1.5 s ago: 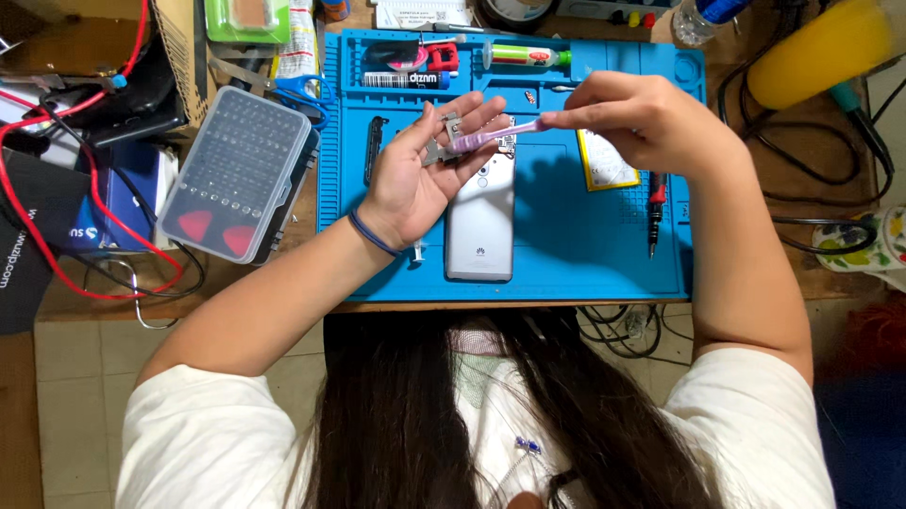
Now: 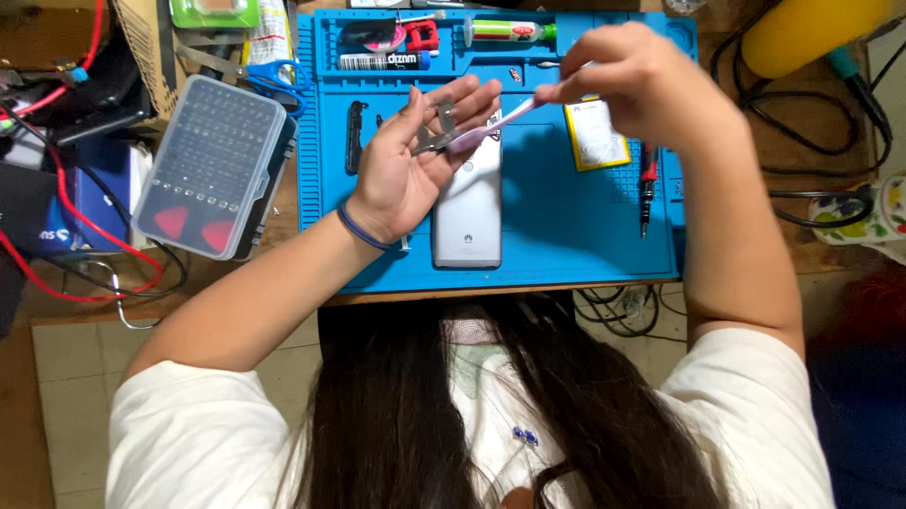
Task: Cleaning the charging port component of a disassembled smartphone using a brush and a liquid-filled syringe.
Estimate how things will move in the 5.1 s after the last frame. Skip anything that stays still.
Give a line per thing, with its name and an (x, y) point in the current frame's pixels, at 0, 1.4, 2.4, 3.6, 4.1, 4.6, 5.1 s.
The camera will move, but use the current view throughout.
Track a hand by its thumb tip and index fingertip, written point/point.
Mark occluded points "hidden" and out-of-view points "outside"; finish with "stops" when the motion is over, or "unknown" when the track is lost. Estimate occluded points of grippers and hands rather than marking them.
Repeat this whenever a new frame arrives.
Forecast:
purple and white toothbrush: (504, 119) (494, 126) (504, 107) (503, 102) (524, 94) (523, 108) (520, 126)
small metal phone shield plate: (435, 131) (429, 134) (436, 138) (453, 148) stops
left hand: (415, 88)/(473, 80) (408, 87)/(469, 85) (420, 93)/(479, 89) (410, 94)/(500, 107) (409, 93)/(489, 103) (413, 92)/(493, 107) (424, 95)/(498, 112)
right hand: (576, 88)/(539, 103) (569, 85)/(535, 103) (579, 89)/(534, 105) (578, 68)/(547, 85) (596, 53)/(563, 77) (596, 59)/(561, 86) (567, 96)/(561, 102)

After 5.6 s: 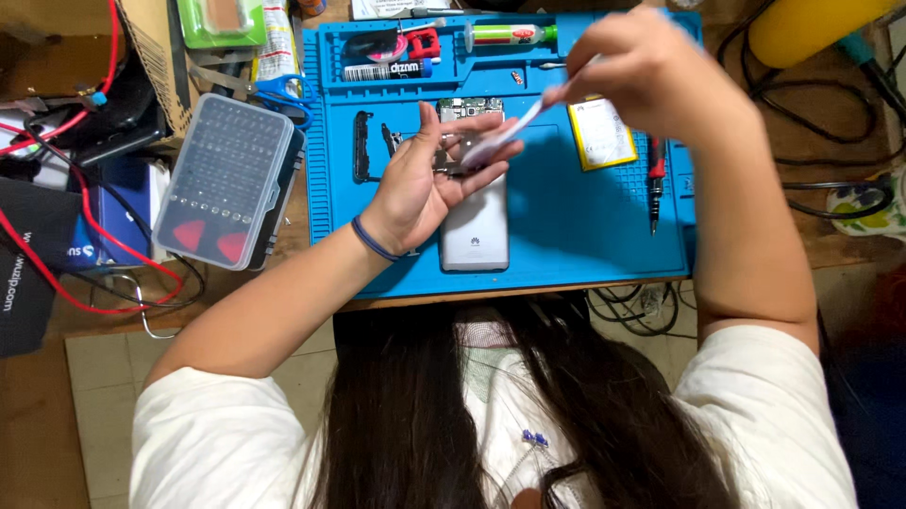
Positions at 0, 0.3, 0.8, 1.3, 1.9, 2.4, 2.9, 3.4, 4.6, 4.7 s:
purple and white toothbrush: (522, 123) (532, 105) (513, 120) (502, 143) (527, 111) (520, 122) (514, 133) (507, 151) (527, 106) (538, 95)
small metal phone shield plate: (453, 156) (456, 154) (449, 162) (461, 162) (460, 160) (463, 163) (469, 172) (471, 171) (458, 159) (463, 158)
left hand: (425, 104)/(496, 115) (427, 105)/(494, 116) (428, 111)/(493, 121) (446, 131)/(497, 127) (441, 113)/(501, 119) (448, 115)/(505, 125) (461, 126)/(512, 135) (459, 126)/(512, 135) (449, 116)/(501, 118) (443, 113)/(502, 114)
right hand: (570, 82)/(561, 97) (555, 92)/(554, 92) (553, 91)/(546, 102) (553, 94)/(547, 104) (560, 89)/(558, 91) (572, 87)/(556, 103) (568, 94)/(549, 111) (557, 102)/(551, 113) (580, 78)/(575, 85) (594, 64)/(589, 75)

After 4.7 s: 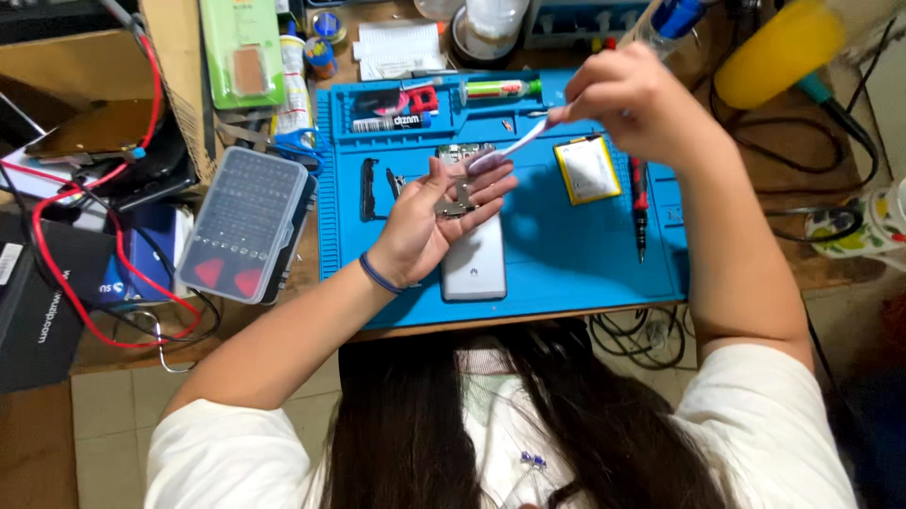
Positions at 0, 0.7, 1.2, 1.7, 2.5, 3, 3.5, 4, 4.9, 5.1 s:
purple and white toothbrush: (524, 140) (532, 151) (525, 159) (505, 190) (492, 188) (493, 184) (508, 168) (516, 160) (552, 114) (527, 154)
left hand: (439, 158)/(492, 157) (439, 165)/(495, 156) (437, 164)/(495, 151) (440, 165)/(496, 152) (443, 165)/(494, 145) (445, 167)/(494, 150) (458, 178)/(500, 165) stops
right hand: (570, 113)/(567, 122) (573, 116)/(566, 129) (568, 120)/(569, 135) (551, 138)/(543, 161) (532, 148)/(532, 160) (536, 144)/(527, 160) (551, 127)/(537, 147) (544, 137)/(547, 145) (613, 86)/(602, 104) (579, 111)/(571, 126)

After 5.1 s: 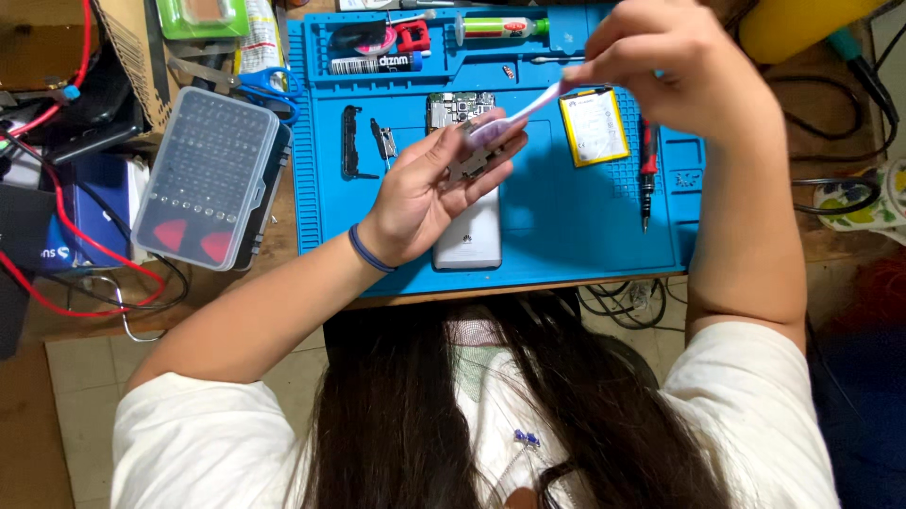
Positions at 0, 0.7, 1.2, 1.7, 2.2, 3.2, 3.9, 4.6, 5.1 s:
purple and white toothbrush: (535, 105) (525, 118) (521, 118) (520, 127) (523, 126) (524, 128) (537, 112) (530, 144) (535, 142)
small metal phone shield plate: (470, 156) (478, 156) (476, 154) (479, 158) (479, 162) (485, 167) (487, 177) (484, 166) (477, 164)
left hand: (452, 129)/(499, 113) (463, 139)/(503, 122) (462, 138)/(503, 121) (465, 140)/(506, 126) (467, 141)/(510, 127) (469, 141)/(516, 132) (472, 143)/(524, 147) (474, 140)/(522, 140) (463, 132)/(514, 131)
right hand: (600, 55)/(589, 72) (580, 74)/(564, 93) (571, 79)/(564, 93) (572, 82)/(571, 94) (572, 83)/(569, 92) (577, 82)/(576, 93) (581, 80)/(576, 91) (573, 91)/(576, 108) (594, 83)/(582, 101)

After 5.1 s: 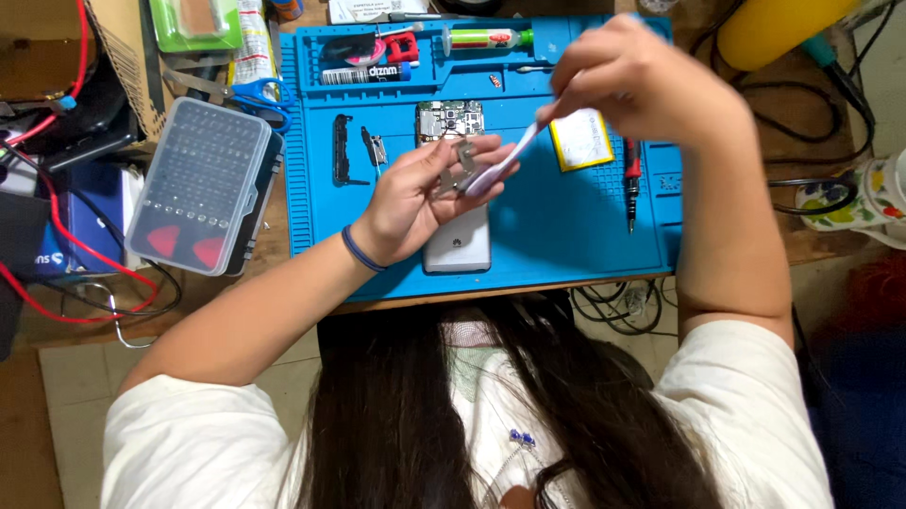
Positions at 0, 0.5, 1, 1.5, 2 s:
purple and white toothbrush: (518, 148) (564, 97) (517, 127) (516, 117) (528, 122)
small metal phone shield plate: (462, 170) (440, 148) (440, 143) (439, 149) (449, 146)
left hand: (447, 138)/(497, 138) (419, 118)/(471, 113) (420, 117)/(467, 103) (421, 117)/(474, 108) (450, 142)/(478, 113)
right hand: (573, 92)/(562, 110) (623, 53)/(625, 73) (569, 82)/(559, 99) (553, 100)/(551, 102) (570, 83)/(555, 94)

